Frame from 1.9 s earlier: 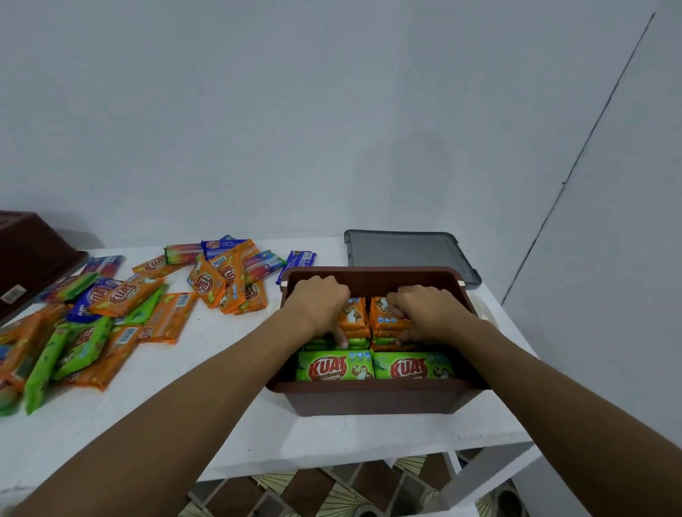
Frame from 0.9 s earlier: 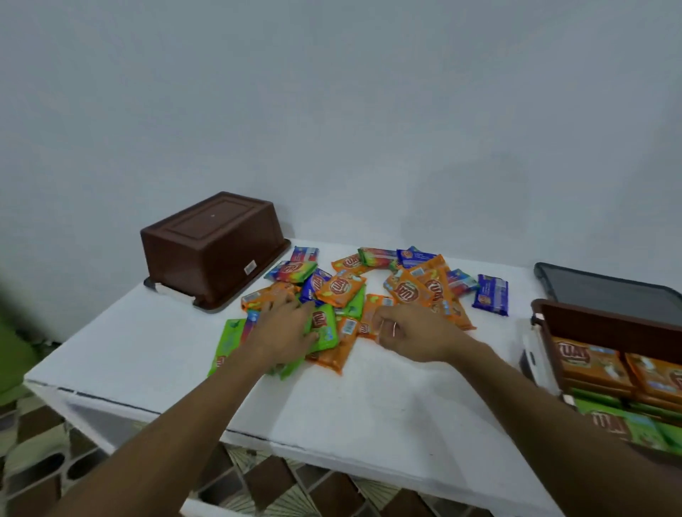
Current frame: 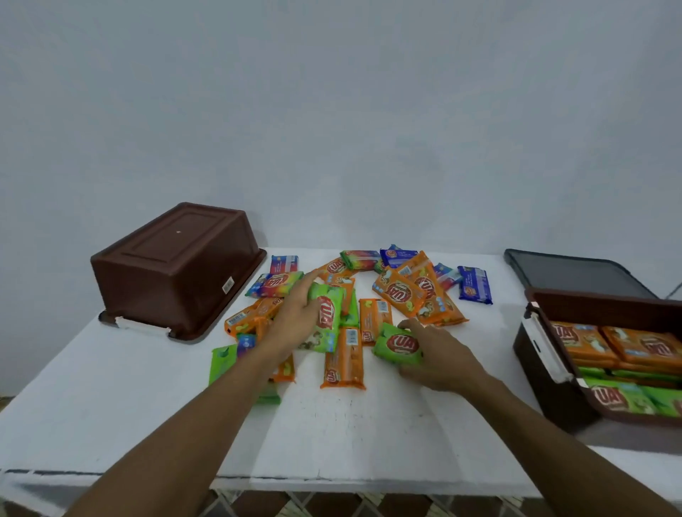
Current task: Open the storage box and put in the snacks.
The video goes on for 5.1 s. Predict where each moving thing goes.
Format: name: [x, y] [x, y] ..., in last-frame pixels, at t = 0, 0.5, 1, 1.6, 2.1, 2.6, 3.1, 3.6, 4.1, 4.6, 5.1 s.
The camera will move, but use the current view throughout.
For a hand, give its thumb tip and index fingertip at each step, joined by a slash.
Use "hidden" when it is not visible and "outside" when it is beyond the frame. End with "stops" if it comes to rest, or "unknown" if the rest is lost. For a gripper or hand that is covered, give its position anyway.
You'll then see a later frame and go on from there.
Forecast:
green snack packet: [324, 316] [346, 343] [380, 325] [635, 336] [592, 335] [576, 331] stops
green snack packet: [400, 344] [421, 350] [451, 325] [652, 340] [635, 338] [635, 336] [654, 342] stops
rainbow snack packet: [245, 346] [245, 346] [245, 346] [245, 346] [245, 346] [245, 346] [245, 346] [263, 367] [265, 368] [246, 353] [284, 337]
rainbow snack packet: [275, 284] [275, 284] [275, 284] [275, 284] [275, 284] [275, 284] [275, 284] [275, 284] [275, 284] [264, 287] [367, 330]
orange snack packet: [279, 357] [279, 357] [279, 357] [279, 357] [279, 357] [279, 357] [284, 358] [289, 359] [308, 360] [301, 366] [301, 366]
left hand: [318, 297]/[325, 266] [330, 349]/[346, 312] [389, 344]/[386, 299] [643, 349]/[625, 309] [599, 358]/[591, 316] [600, 332]/[574, 314] [337, 327]/[330, 309] [274, 364]/[265, 330] [270, 364]/[275, 317] [244, 338]/[250, 312] [293, 315]/[301, 301]
right hand: [395, 368]/[400, 322] [416, 370]/[416, 327] [454, 351]/[449, 296] outside/[668, 335] [666, 362]/[647, 330] [642, 336]/[628, 322] [443, 325]/[430, 310] [279, 400]/[269, 339] [293, 344]/[294, 331] [267, 298]/[270, 273] [340, 342]/[364, 316]

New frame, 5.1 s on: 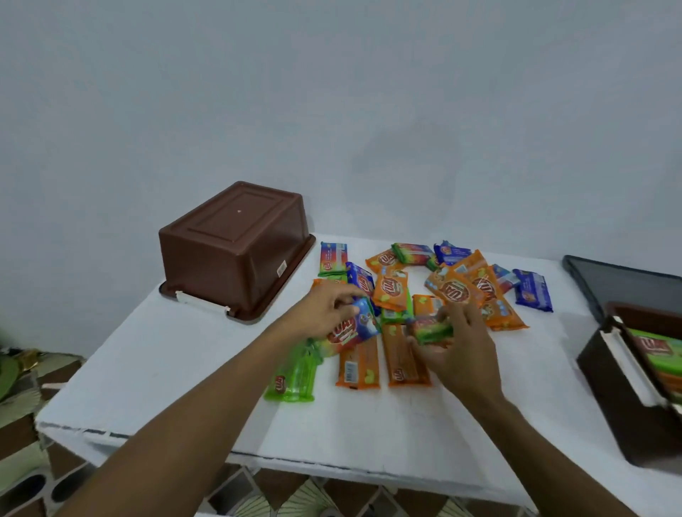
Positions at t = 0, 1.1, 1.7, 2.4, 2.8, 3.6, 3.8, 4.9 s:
grey plastic lid: [629, 290] [629, 290] [629, 290] [629, 290] [629, 290] [629, 290] [629, 290] [670, 242]
rainbow snack packet: [346, 328] [485, 311] outside outside outside outside stops
rainbow snack packet: [433, 329] [568, 344] outside outside outside outside stops
left hand: [357, 307]/[364, 293] [500, 331]/[486, 286] outside outside outside outside [667, 283]/[643, 289] [606, 205]/[629, 227]
right hand: [407, 340]/[432, 315] [560, 375]/[559, 304] outside outside outside outside outside outside

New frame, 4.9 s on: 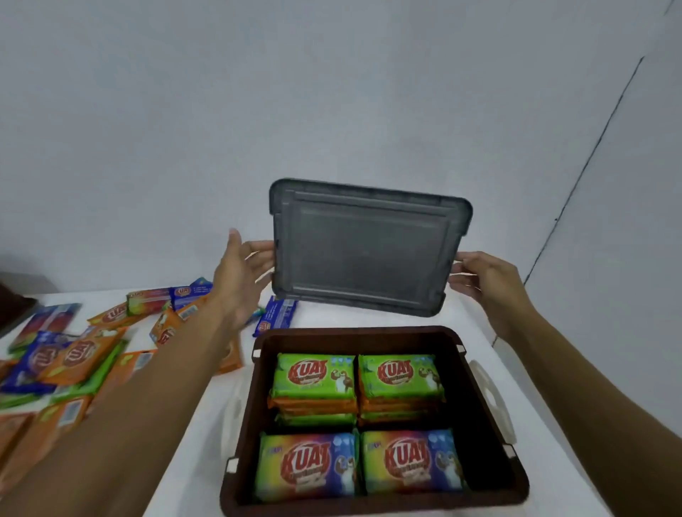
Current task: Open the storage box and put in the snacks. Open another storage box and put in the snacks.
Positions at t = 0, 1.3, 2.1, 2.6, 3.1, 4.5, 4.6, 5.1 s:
grey plastic lid: [368, 247] [368, 375] [363, 377] [380, 349] [401, 339] stops
blue snack packet: [38, 361] [38, 361] [38, 361] [38, 361] [38, 361] [47, 366] [45, 374] [42, 388]
orange snack packet: outside outside outside outside outside [27, 367] [31, 374] [30, 388]
orange snack packet: [82, 356] [82, 356] [82, 356] [82, 356] [82, 356] [90, 369] [92, 375] [99, 385]
green snack packet: [94, 378] [94, 378] [94, 378] [94, 378] hidden [66, 408] [65, 418] [60, 434]
orange snack packet: [48, 437] [48, 437] [48, 437] [48, 437] hidden [16, 494] [8, 514] outside
orange snack packet: [121, 387] [121, 387] [121, 387] [121, 387] hidden [102, 447] [99, 462] [89, 488]
blue snack packet: [276, 316] [276, 316] [276, 316] [276, 316] [276, 316] [236, 342] [240, 351] [245, 366]
bunch of orange snack packets: [191, 333] [191, 333] [191, 333] [191, 333] [191, 333] [109, 388] [103, 402] [55, 433]
left hand: [237, 231]/[276, 248] [267, 400]/[244, 356] [289, 437]/[259, 371] [321, 398]/[286, 346] [113, 427]/[109, 376] [36, 437]/[54, 366] [36, 454]/[51, 374] [17, 457]/[25, 379]
right hand: [466, 261]/[450, 258] [456, 393]/[473, 400] [444, 436]/[453, 386] [458, 389]/[457, 368] [221, 401]/[233, 366] [83, 381]/[149, 336] [81, 397]/[151, 347] [53, 415]/[122, 358]

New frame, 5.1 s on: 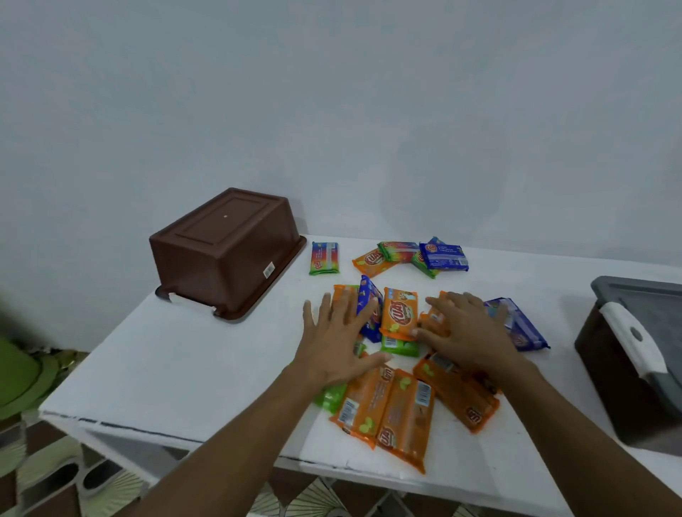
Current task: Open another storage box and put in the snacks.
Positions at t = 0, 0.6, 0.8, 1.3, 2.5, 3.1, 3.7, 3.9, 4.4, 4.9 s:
brown storage box: [227, 253] [232, 267] [231, 273] [237, 272] [245, 354] stops
grey plastic lid: hidden hidden hidden [192, 269] [213, 298] [224, 211] [247, 255] [251, 252] [251, 246] [251, 246]
rainbow snack packet: [325, 257] [325, 257] [325, 257] [325, 257] [325, 257] [325, 257] [325, 257] [325, 257] [326, 264] [339, 235]
rainbow snack packet: [399, 250] [399, 250] [399, 250] [399, 250] [399, 250] [399, 250] [399, 250] [399, 250] [390, 252] [385, 229]
green snack packet: [335, 394] [334, 370] stops
left hand: [388, 353]/[371, 296] [174, 304]/[174, 259] [128, 312]/[105, 272] [92, 243]/[77, 208] [102, 221]/[98, 246] [124, 174]/[146, 202] [188, 244]/[179, 254] [214, 237]/[211, 230] [322, 249]/[350, 252] [326, 240]/[324, 233]
right hand: [411, 328]/[427, 294] [278, 299]/[300, 268] [254, 314]/[280, 280] [256, 245]/[278, 201] [288, 249]/[292, 245] [290, 208]/[289, 208] [309, 260]/[309, 259] [338, 253]/[333, 251] [405, 264]/[381, 229] [378, 240]/[389, 212]

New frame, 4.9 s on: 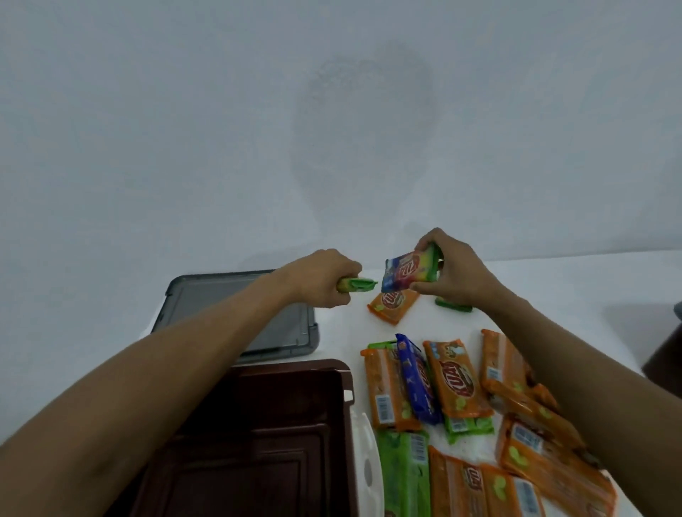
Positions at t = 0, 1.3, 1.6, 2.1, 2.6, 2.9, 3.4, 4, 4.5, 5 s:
rainbow snack packet: [356, 285] [185, 482] [191, 479] [175, 488] stops
rainbow snack packet: [411, 269] [264, 465] [277, 456] [280, 442] stops
blue snack packet: [418, 378] [418, 378] [418, 378] [418, 378] [418, 378] [425, 392] [417, 344] [293, 370] outside outside
blue snack packet: [472, 282] [472, 282] [472, 282] [472, 282] [472, 282] [472, 282] [457, 289] [426, 318] [274, 488] [290, 506]
left hand: [343, 295]/[338, 286] outside/[196, 441] outside/[199, 439] [213, 477]/[203, 431] [432, 393]/[403, 363] [436, 394]/[415, 352] [423, 332]/[411, 328] [301, 422]/[299, 329] outside/[186, 479] outside/[195, 502]
right hand: [410, 287]/[419, 250] [265, 497]/[273, 439] [282, 466]/[274, 430] [240, 459]/[257, 439] [541, 394]/[532, 398] [525, 332]/[516, 320] [480, 309]/[451, 278] [452, 371]/[479, 319] outside/[279, 486] outside/[269, 484]

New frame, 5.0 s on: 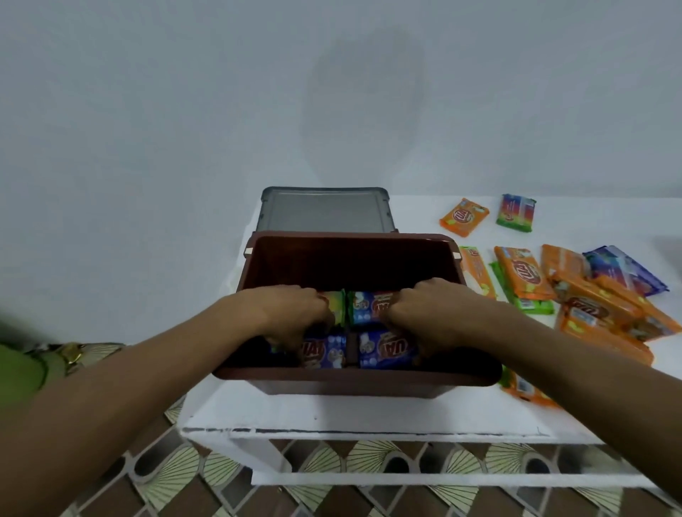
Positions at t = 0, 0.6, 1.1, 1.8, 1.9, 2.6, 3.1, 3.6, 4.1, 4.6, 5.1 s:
orange snack packet: [476, 272] [476, 272] [476, 272] [477, 257] [492, 234] [332, 256] [321, 304] [316, 305] [310, 302] stops
orange snack packet: [524, 273] [524, 273] [524, 273] [545, 244] [557, 240] [459, 240] [385, 296] [381, 302] [387, 302] stops
green snack packet: [522, 296] [522, 296] [522, 296] [522, 296] [522, 296] [522, 296] [522, 296] [522, 296] [520, 293] [518, 289] [582, 259]
left hand: [302, 350]/[326, 329] [305, 350]/[326, 328] [468, 250]/[455, 236] [499, 256]/[479, 258] [493, 226]/[494, 232] [340, 281]/[352, 235] [320, 308]/[338, 277] [315, 313]/[332, 275] [365, 277]/[351, 260] [504, 253]/[486, 232] [527, 278]/[484, 241]
right hand: [407, 358]/[385, 319] [395, 338]/[378, 324] [529, 264]/[521, 258] [541, 247]/[557, 211] [556, 239]/[558, 208] [463, 238]/[472, 219] [402, 280]/[390, 276] [387, 311]/[372, 283] [467, 242]/[460, 239] [501, 291]/[523, 259] [579, 265]/[600, 246]

